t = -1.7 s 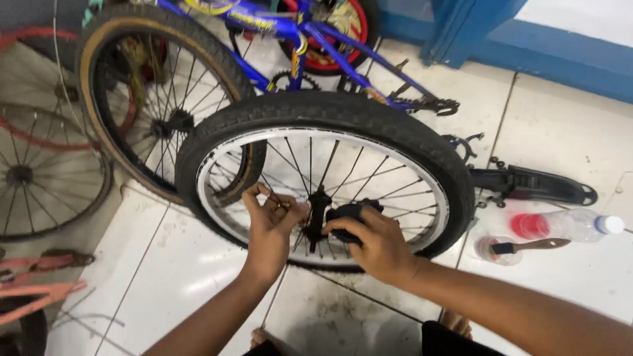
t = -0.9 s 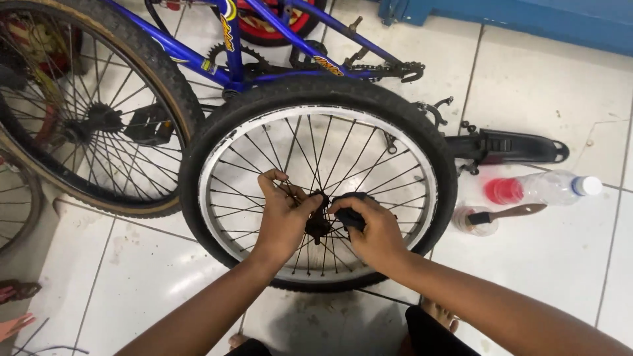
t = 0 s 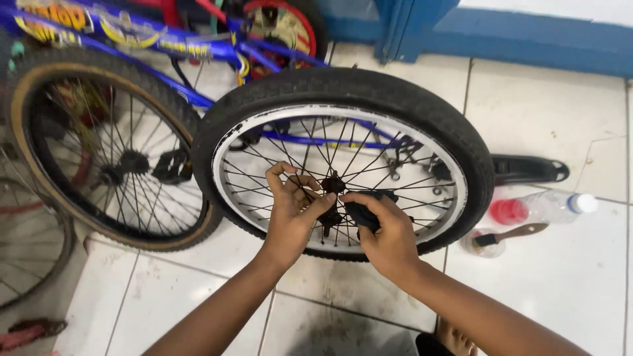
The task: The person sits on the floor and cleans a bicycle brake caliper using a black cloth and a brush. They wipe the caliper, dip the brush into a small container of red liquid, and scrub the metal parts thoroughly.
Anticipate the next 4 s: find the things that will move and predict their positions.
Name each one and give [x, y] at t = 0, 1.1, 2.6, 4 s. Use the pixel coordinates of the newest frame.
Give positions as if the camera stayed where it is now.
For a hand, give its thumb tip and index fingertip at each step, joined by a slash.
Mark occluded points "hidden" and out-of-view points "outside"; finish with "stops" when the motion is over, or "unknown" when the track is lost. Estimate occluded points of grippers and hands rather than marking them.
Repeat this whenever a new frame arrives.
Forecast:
bicycle wheel with white rim: [341, 166] [326, 114] [373, 158] [373, 158]
black cloth: [366, 210] [350, 156] [436, 221] [429, 218]
silver brake caliper: hidden [460, 189] [460, 189] [458, 168]
left hand: [334, 196]/[297, 170] [313, 133]/[281, 111] [439, 229]/[424, 212] [436, 231]/[432, 218]
right hand: [367, 218]/[347, 198] [355, 162]/[332, 150] [458, 216]/[454, 201] [460, 178]/[462, 177]

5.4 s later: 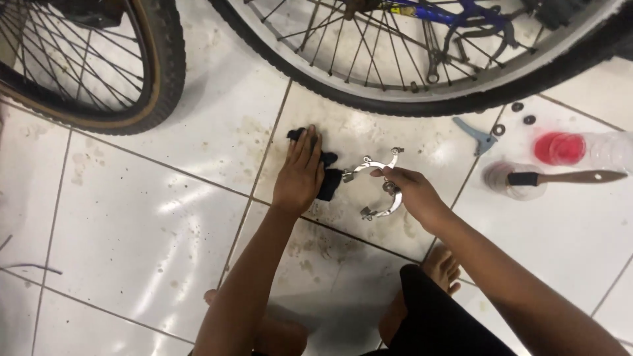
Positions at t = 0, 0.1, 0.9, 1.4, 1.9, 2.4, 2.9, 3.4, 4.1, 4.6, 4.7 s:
black cloth: [320, 168] [328, 175] [306, 172] [327, 243] [365, 199] [347, 279] [382, 225] [375, 200] [376, 182] [366, 201] [373, 203]
silver brake caliper: [381, 182] [386, 176] [401, 170] [416, 160] [416, 155] [344, 195] [336, 192] [330, 187] [330, 187] [330, 187] [321, 185]
left hand: [323, 162]/[323, 133] [330, 179]/[334, 152] [309, 164]/[295, 142] [327, 242]/[338, 227] [373, 209]/[378, 188] [349, 301]/[361, 287] [392, 239]/[393, 215] [374, 244]/[384, 193] [302, 256]/[323, 234] [273, 211]/[279, 183] [286, 191]/[290, 162]
right hand: [384, 167]/[374, 175] [391, 163]/[380, 171] [403, 157]/[392, 164] [421, 151]/[406, 156] [426, 146]/[408, 150] [340, 182]/[333, 192] [351, 178]/[351, 175] [370, 246]/[382, 210] [390, 194]/[379, 180] [388, 206]/[371, 181] [399, 217]/[375, 186]

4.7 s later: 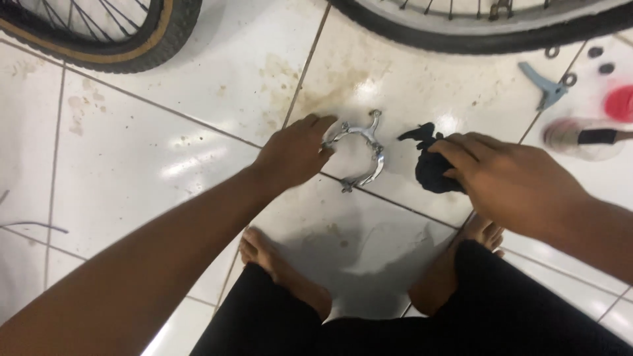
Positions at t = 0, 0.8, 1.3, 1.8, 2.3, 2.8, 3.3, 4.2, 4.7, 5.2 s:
black cloth: [435, 164] [379, 200] [390, 218] [390, 218] [370, 194] [398, 152] [419, 180] stops
silver brake caliper: [358, 150] [341, 123] [375, 156] [379, 180] [336, 142] [354, 144] [386, 148] [425, 159] [462, 152] [469, 133]
wooden-handled brush: [601, 136] [601, 136] [601, 136] [601, 136] [601, 136] [601, 136] [601, 136] [601, 136] [601, 136] outside
small clear cup of red liquid: [580, 138] [580, 138] [580, 138] [580, 138] [580, 138] [580, 138] [580, 138] [580, 138] [580, 138] [602, 117]
left hand: [329, 152]/[333, 119] [334, 150]/[319, 128] [396, 223]/[368, 193] [406, 238]/[400, 227] [329, 141]/[346, 137] [351, 132]/[370, 133] [392, 158]/[415, 145] [471, 158]/[469, 153] [543, 132]/[532, 143] [552, 91]/[530, 110]
right hand: [465, 180]/[438, 144] [384, 200]/[374, 195] [474, 179]/[433, 150] [475, 218]/[430, 186] [352, 217]/[352, 186] [392, 175]/[391, 150] [510, 199]/[442, 168] [600, 199]/[590, 172] outside outside

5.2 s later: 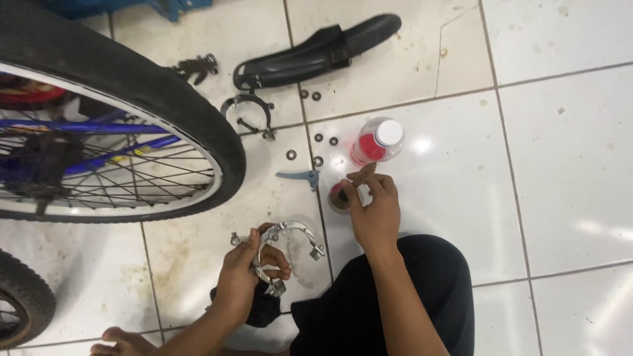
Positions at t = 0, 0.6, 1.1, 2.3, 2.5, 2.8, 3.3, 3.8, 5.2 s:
silver brake caliper: [280, 244] [237, 249] [186, 302] [180, 309] [182, 310] [183, 300] [182, 302] [208, 308] [197, 305]
wooden-handled brush: [358, 180] [302, 218] [281, 260] [270, 280] [269, 288] [288, 271] [279, 275] [282, 277] [290, 295]
small clear cup of red liquid: [345, 196] [294, 235] [271, 256] [266, 258] stops
left hand: [251, 228]/[278, 227] [207, 241]/[229, 238] [150, 301]/[182, 287] [144, 308]/[177, 293] [144, 307]/[182, 293] [149, 303]/[182, 324] [143, 299]/[181, 287] [179, 292]/[218, 310] [160, 303]/[200, 295]
right hand: [344, 186]/[349, 181] [287, 224]/[300, 223] [266, 261]/[280, 258] [276, 281]/[283, 280] [259, 285]/[268, 278] [291, 264]/[293, 263] [275, 272]/[289, 274] [276, 272]/[289, 273] [284, 298]/[300, 289]

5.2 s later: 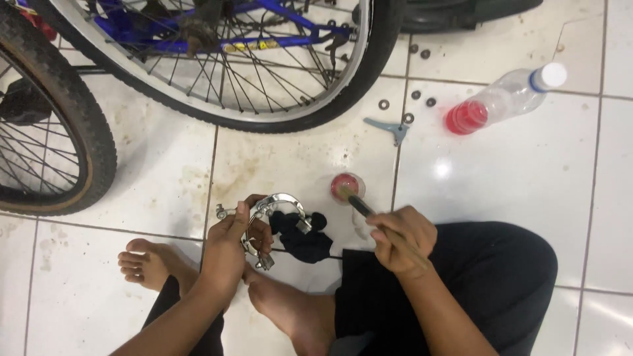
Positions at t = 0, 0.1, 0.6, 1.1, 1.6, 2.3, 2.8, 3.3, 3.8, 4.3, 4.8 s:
silver brake caliper: [267, 216] [271, 216] [270, 220] [273, 219] [280, 218] [281, 211] [281, 210] [280, 207] [245, 226] [227, 239] [225, 246]
wooden-handled brush: [378, 222] [373, 211] [375, 210] [372, 208] [370, 209] [375, 212] [380, 217] [384, 220] [320, 275] [303, 290] [269, 303]
left hand: [238, 199]/[269, 210] [244, 200]/[268, 205] [244, 206]/[270, 204] [246, 200]/[275, 209] [256, 201]/[280, 212] [254, 193]/[277, 200] [255, 191]/[283, 202] [253, 191]/[280, 188] [228, 212]/[263, 198] [192, 233]/[239, 213] [190, 242]/[234, 220]
right hand: [370, 225]/[376, 226] [361, 209]/[372, 209] [368, 210]/[370, 208] [358, 206]/[366, 208] [363, 214]/[364, 207] [374, 230]/[371, 217] [384, 234]/[370, 225] [385, 239]/[380, 230] [328, 314]/[313, 305] [308, 325]/[300, 311] [269, 335]/[265, 326]

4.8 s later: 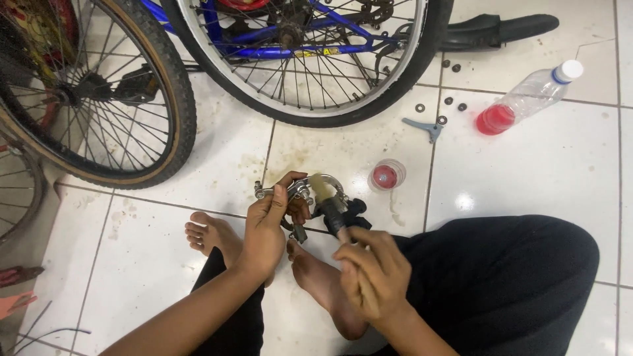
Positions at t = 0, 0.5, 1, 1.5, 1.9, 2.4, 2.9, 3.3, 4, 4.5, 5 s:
silver brake caliper: [302, 194] [308, 198] [302, 203] [304, 196] [303, 190] [294, 190] [293, 184] [301, 191] [305, 201] [312, 191] [322, 203]
wooden-handled brush: [342, 233] [396, 227] [364, 241] [391, 248] [395, 242] [379, 246] [388, 230] [386, 233] [356, 240] [397, 208] [386, 209]
left hand: [279, 184]/[307, 176] [276, 189]/[305, 179] [276, 190]/[309, 180] [266, 187]/[299, 177] [264, 182]/[295, 172] [258, 177]/[290, 172] [253, 174]/[283, 168] [279, 182]/[296, 166] [281, 181]/[307, 163] [321, 202]/[323, 180] [331, 228]/[339, 197]
right hand: [342, 257]/[338, 252] [398, 247]/[389, 243] [365, 272]/[358, 267] [396, 267]/[386, 265] [403, 260]/[390, 256] [395, 267]/[379, 266] [406, 246]/[390, 246] [400, 253]/[384, 247] [363, 265]/[350, 259] [401, 237]/[396, 238] [329, 236]/[378, 192]

